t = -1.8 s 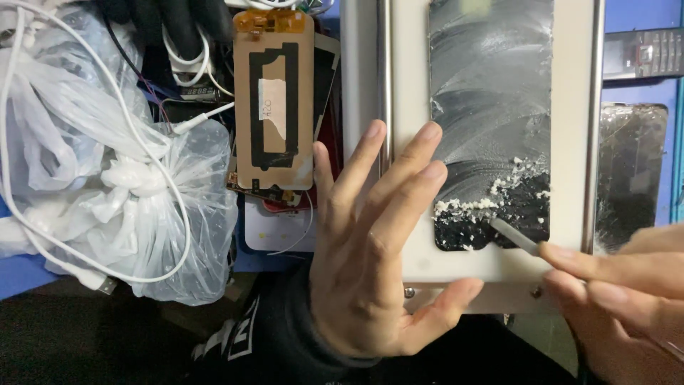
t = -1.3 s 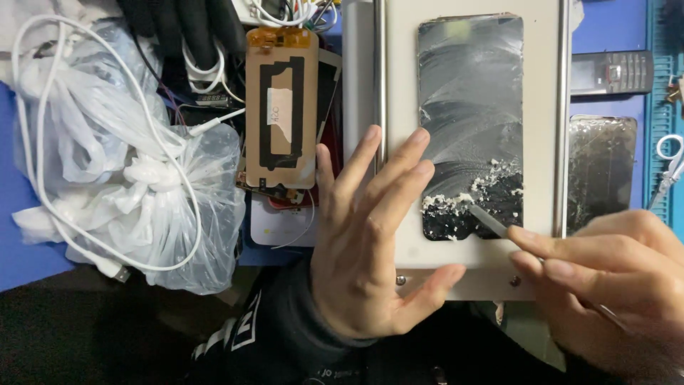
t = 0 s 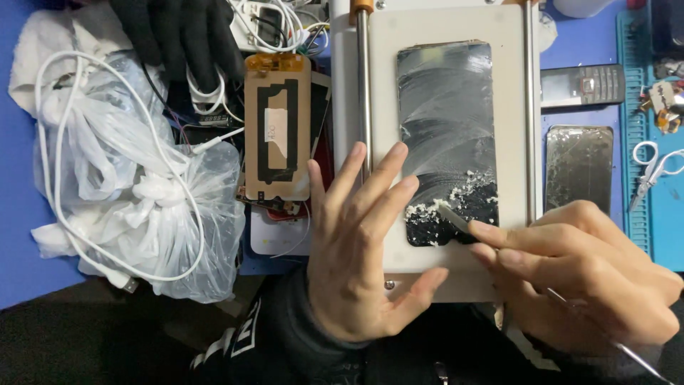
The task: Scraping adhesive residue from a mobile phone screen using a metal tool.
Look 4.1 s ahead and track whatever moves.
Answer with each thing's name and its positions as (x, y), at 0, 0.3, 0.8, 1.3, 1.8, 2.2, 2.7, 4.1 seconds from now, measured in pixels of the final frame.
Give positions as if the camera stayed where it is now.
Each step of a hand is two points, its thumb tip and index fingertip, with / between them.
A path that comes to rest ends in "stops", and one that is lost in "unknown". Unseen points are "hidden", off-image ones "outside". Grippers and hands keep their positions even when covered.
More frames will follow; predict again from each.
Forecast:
metal scraper tool: (556, 295) (554, 288) (562, 294) (575, 330) (566, 326) (574, 310) (564, 305) (545, 281)
left hand: (442, 265)/(402, 182) (441, 265)/(402, 184) (443, 270)/(411, 185) (446, 288)/(421, 202) (449, 290)/(424, 213) (445, 288)/(417, 207) (439, 275)/(406, 192) (447, 272)/(399, 188)
right hand: (477, 244)/(506, 245) (478, 242)/(511, 243) (500, 261)/(518, 254) (499, 271)/(525, 284) (492, 274)/(521, 295) (511, 274)/(536, 279) (475, 248)/(502, 252) (479, 236)/(508, 244)

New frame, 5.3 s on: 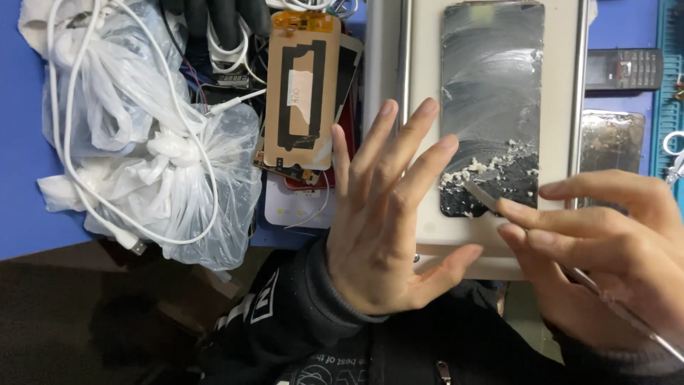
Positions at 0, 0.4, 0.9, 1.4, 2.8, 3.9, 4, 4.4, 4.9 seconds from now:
metal scraper tool: (577, 274) (582, 282) (588, 291) (582, 281) (579, 271) (588, 282) (583, 284) (590, 289) (601, 297)
right hand: (508, 224)/(542, 231) (516, 229)/(541, 227) (521, 235)/(551, 238) (520, 229)/(549, 227) (506, 220)/(532, 219) (517, 230)/(546, 224) (516, 232)/(544, 233) (520, 235)/(541, 239) (530, 248)/(568, 246)

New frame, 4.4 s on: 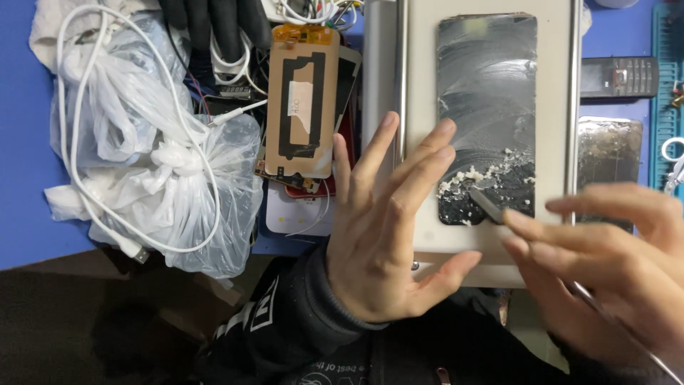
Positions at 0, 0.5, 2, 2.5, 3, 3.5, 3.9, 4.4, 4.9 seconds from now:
metal scraper tool: (579, 289) (591, 297) (553, 288) (554, 290) (553, 292) (552, 298) (540, 274) (540, 270) (548, 281)
right hand: (512, 238)/(530, 241) (523, 250)/(557, 248) (486, 235)/(512, 238) (485, 235)/(513, 236) (484, 239)/(512, 238) (477, 245)/(510, 254) (478, 225)/(501, 230) (480, 225)/(506, 232) (484, 234)/(512, 243)

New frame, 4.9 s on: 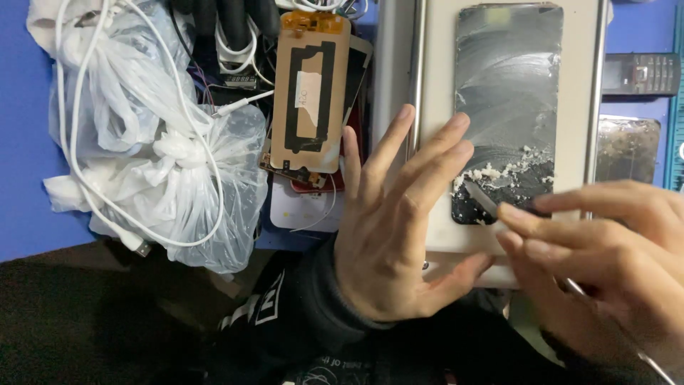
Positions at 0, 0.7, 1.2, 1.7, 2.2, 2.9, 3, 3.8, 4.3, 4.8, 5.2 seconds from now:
metal scraper tool: (573, 287) (586, 307) (590, 293) (587, 293) (585, 286) (570, 279) (586, 295) (587, 290) (577, 284) (574, 289) (566, 280)
right hand: (503, 234)/(535, 245) (514, 253)/(547, 264) (524, 240)/(553, 259) (518, 243)/(544, 253) (523, 240)/(546, 250) (504, 230)/(533, 239) (516, 249)/(521, 247) (519, 239)/(546, 246) (519, 234)/(540, 239) (511, 240)/(540, 244) (509, 236)/(527, 242)

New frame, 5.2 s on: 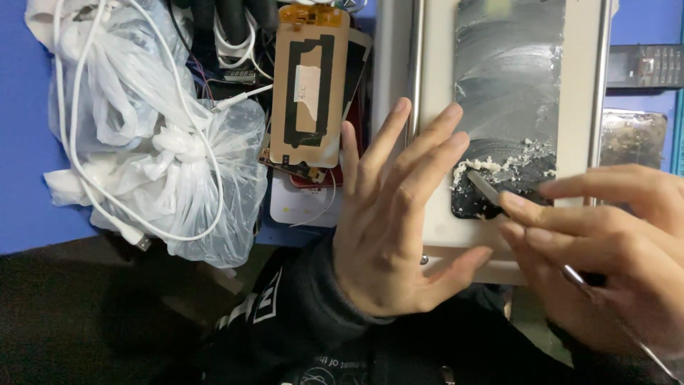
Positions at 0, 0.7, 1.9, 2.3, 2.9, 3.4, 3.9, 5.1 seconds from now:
metal scraper tool: (574, 277) (573, 293) (569, 287) (575, 292) (567, 298) (569, 298) (556, 292) (567, 300)
left hand: (492, 245)/(454, 143) (497, 254)/(453, 145) (498, 251)/(460, 144) (502, 254)/(464, 145) (507, 258)/(461, 146) (508, 252)/(462, 143) (504, 252)/(452, 143) (511, 252)/(463, 144)
right hand: (515, 231)/(534, 238) (510, 248)/(530, 248) (500, 236)/(535, 242) (513, 245)/(542, 248) (503, 255)/(524, 255) (507, 251)/(528, 257) (497, 241)/(515, 243) (503, 254)/(532, 258)

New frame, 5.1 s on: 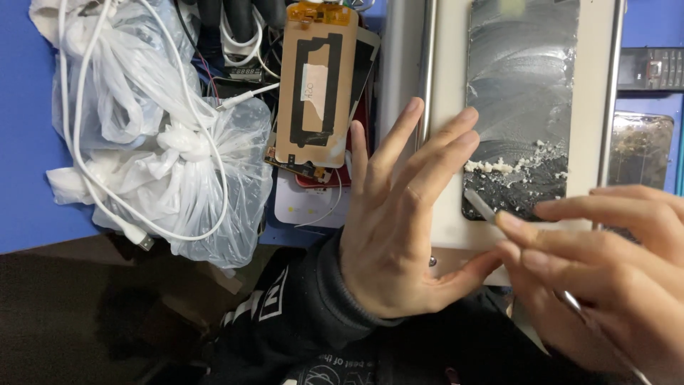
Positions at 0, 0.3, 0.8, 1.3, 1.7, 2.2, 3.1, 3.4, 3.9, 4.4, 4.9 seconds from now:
metal scraper tool: (569, 298) (561, 281) (560, 276) (562, 274) (562, 280) (562, 275) (564, 274) (574, 287) (574, 281) (571, 277) (566, 269)
right hand: (504, 252)/(534, 256) (497, 231)/(524, 232) (500, 227)/(522, 224) (500, 225)/(524, 221) (504, 236)/(525, 236) (507, 233)/(522, 223) (502, 233)/(530, 223) (508, 243)/(530, 241) (508, 233)/(536, 243) (506, 230)/(535, 230) (508, 222)/(533, 223)

